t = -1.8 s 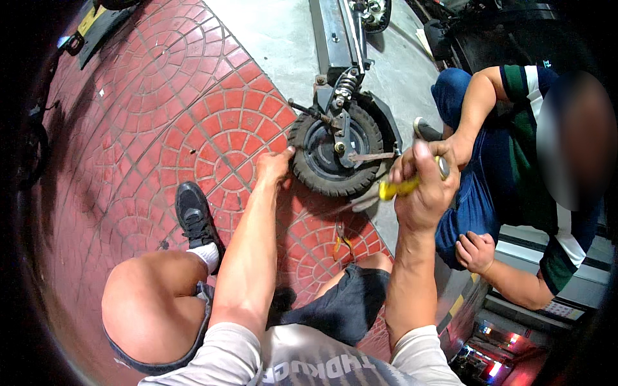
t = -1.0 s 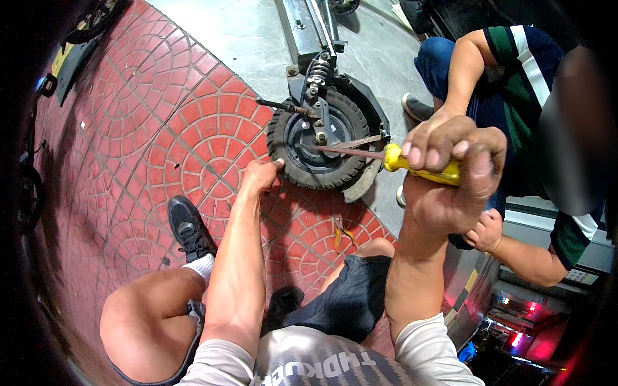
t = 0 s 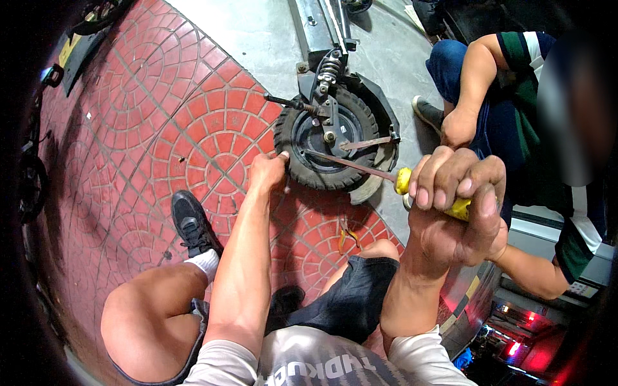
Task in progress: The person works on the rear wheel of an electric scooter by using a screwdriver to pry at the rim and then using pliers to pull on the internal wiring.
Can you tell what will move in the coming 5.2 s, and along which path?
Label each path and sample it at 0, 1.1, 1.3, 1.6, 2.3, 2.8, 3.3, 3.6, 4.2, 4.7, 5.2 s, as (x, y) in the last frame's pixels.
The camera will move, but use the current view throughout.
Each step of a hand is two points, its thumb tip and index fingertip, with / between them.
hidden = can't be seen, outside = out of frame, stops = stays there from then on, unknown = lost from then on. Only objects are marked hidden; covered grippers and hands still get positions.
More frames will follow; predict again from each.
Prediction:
yellow-handled screwdriver: (408, 181) (397, 127) (398, 143) (360, 111) (353, 284) (332, 219) stops
pliers with yellow-orange handles: (346, 234) (346, 234) (346, 234) (346, 234) (346, 234) (346, 244) (358, 241) (366, 239) (384, 234) (375, 209) (367, 207)
left hand: (285, 153)/(276, 165) (284, 154)/(276, 166) (285, 154)/(279, 168) (285, 152)/(277, 165) (283, 150)/(275, 163) (293, 166)/(289, 177) (348, 205)/(352, 210) (352, 215)/(358, 214) (367, 196)/(372, 197) (361, 189)/(367, 189) (350, 184)/(358, 182)
right hand: (487, 203)/(467, 189) (483, 97)/(434, 92) (451, 95)/(382, 126) (405, 42)/(337, 85) (354, 297)/(347, 288) (349, 226)/(351, 214) (335, 235)/(350, 230) (344, 236)/(336, 237) (381, 245)/(381, 228) (383, 227)/(384, 204) (369, 224)/(374, 200)

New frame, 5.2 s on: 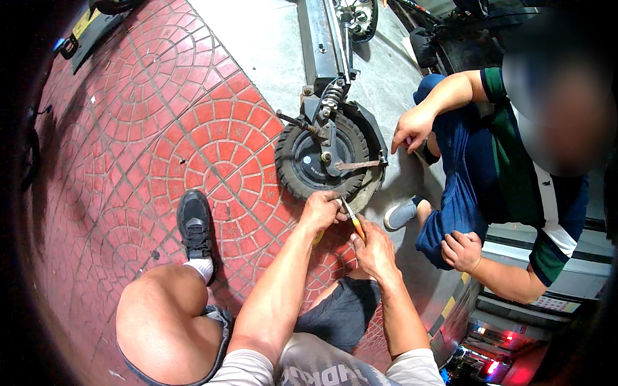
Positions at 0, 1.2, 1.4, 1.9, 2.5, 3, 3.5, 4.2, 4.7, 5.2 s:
pliers with yellow-orange handles: (354, 221) (346, 219) (345, 213) (341, 209) (330, 203) (326, 200) (323, 201) (313, 234) (283, 228) (288, 228)
left hand: (339, 201)/(346, 199) (328, 199)/(330, 207) (312, 187)/(316, 202) (283, 172)/(279, 182) (296, 169)/(299, 177) (304, 169)/(304, 177) (296, 166)/(300, 173) (270, 151)/(278, 159) (273, 153)/(275, 167) (278, 149)/(277, 159)
right hand: (355, 236)/(361, 216) (348, 231)/(349, 217) (347, 225)/(346, 215) (349, 202)/(340, 205) (335, 191)/(328, 199) (329, 187)/(323, 196) (326, 188)/(320, 196) (314, 241)/(316, 236) (282, 234)/(282, 231) (281, 234)/(278, 234)

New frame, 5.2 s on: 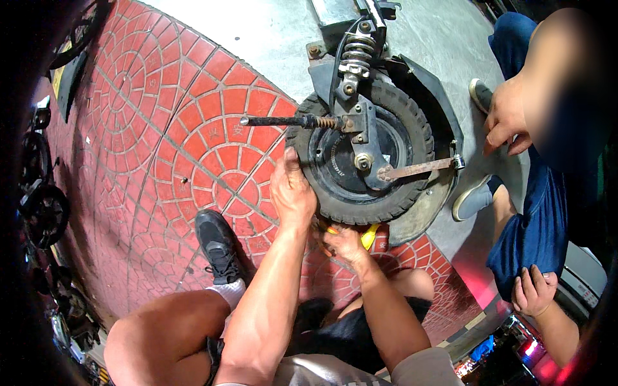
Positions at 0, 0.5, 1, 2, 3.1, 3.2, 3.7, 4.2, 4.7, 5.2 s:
pliers with yellow-orange handles: (330, 230) hidden hidden (312, 216) hidden hidden hidden hidden hidden hidden
black scooter wheel with hub motor: (361, 157) (360, 155) (344, 151) (346, 145) (350, 144) (355, 144) (359, 149) (359, 149) (363, 153) (362, 155)
left hand: (290, 150)/(300, 154) (297, 171)/(299, 171) (296, 183)/(293, 177) (271, 179)/(259, 168) (297, 172)/(296, 168) (299, 175)/(295, 174) (305, 172)/(304, 166) (302, 165)/(298, 163) (311, 168)/(307, 166) (316, 169)/(306, 172)
right hand: (323, 236)/(320, 233) (327, 241)/(327, 236) (323, 228)/(322, 229) (309, 220)/(313, 224) (311, 214)/(316, 216) (315, 217)/(320, 218) (325, 216)/(326, 221) (322, 222)/(320, 222) (337, 217)/(333, 220) (343, 213)/(338, 213)

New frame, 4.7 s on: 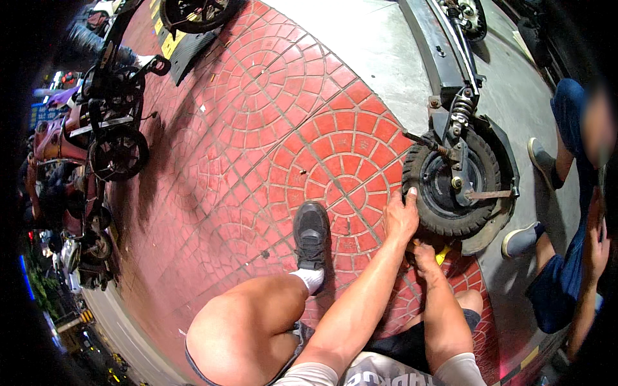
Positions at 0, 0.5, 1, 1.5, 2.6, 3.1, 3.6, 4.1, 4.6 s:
pliers with yellow-orange handles: hidden hidden (394, 245) (348, 170) (343, 154) (365, 163) (376, 202) (389, 211) (425, 252)
left hand: (412, 188)/(405, 189) (417, 189)/(404, 193) (352, 207)/(362, 209) (355, 225)/(367, 227) (361, 226)/(372, 226) (359, 225)/(370, 227) (370, 234)/(381, 235) (371, 233)/(384, 237) (406, 228)/(407, 235)
right hand: (411, 244)/(407, 246) (414, 244)/(409, 244) (397, 252)/(392, 246) (349, 178)/(353, 162) (345, 159)/(351, 154) (366, 175)/(370, 160) (377, 216)/(384, 205) (384, 218)/(392, 220) (416, 258)/(416, 257)

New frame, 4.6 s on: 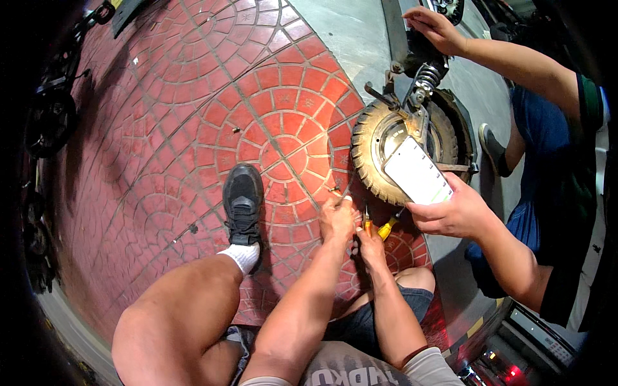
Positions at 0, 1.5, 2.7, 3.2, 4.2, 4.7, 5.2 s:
pliers with yellow-orange handles: (367, 223) hidden (367, 232) (366, 229) (317, 241) stops
left hand: (347, 196)/(349, 204) (359, 164)/(346, 171) (359, 143)/(339, 160) (365, 158)/(348, 177) (393, 193)/(386, 209) (389, 194)/(390, 215) (391, 189)/(390, 219)
right hand: (358, 228)/(357, 228) (356, 236)/(354, 242) (360, 227)/(356, 236) (356, 224)/(354, 232) (309, 246)/(315, 259) stops

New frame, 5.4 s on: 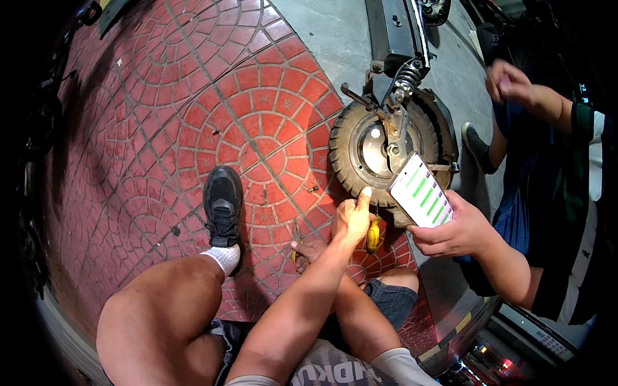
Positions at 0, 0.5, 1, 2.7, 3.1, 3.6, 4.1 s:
pliers with yellow-orange handles: (296, 241) hidden hidden (320, 245) stops
black scooter wheel with hub motor: (383, 150) (384, 151) (383, 150) (428, 181) stops
left hand: (367, 187)/(365, 214) (346, 168)/(340, 194) (343, 170)/(336, 193) (451, 215)/(422, 175) (479, 205)/(441, 164) (492, 208)/(459, 168) (500, 218)/(467, 176)
right hand: (290, 248)/(295, 254) (291, 241)/(293, 244) (292, 241)/(293, 240) (333, 213)/(350, 188) (351, 204)/(369, 185) (337, 210)/(354, 190) (352, 210)/(370, 200)

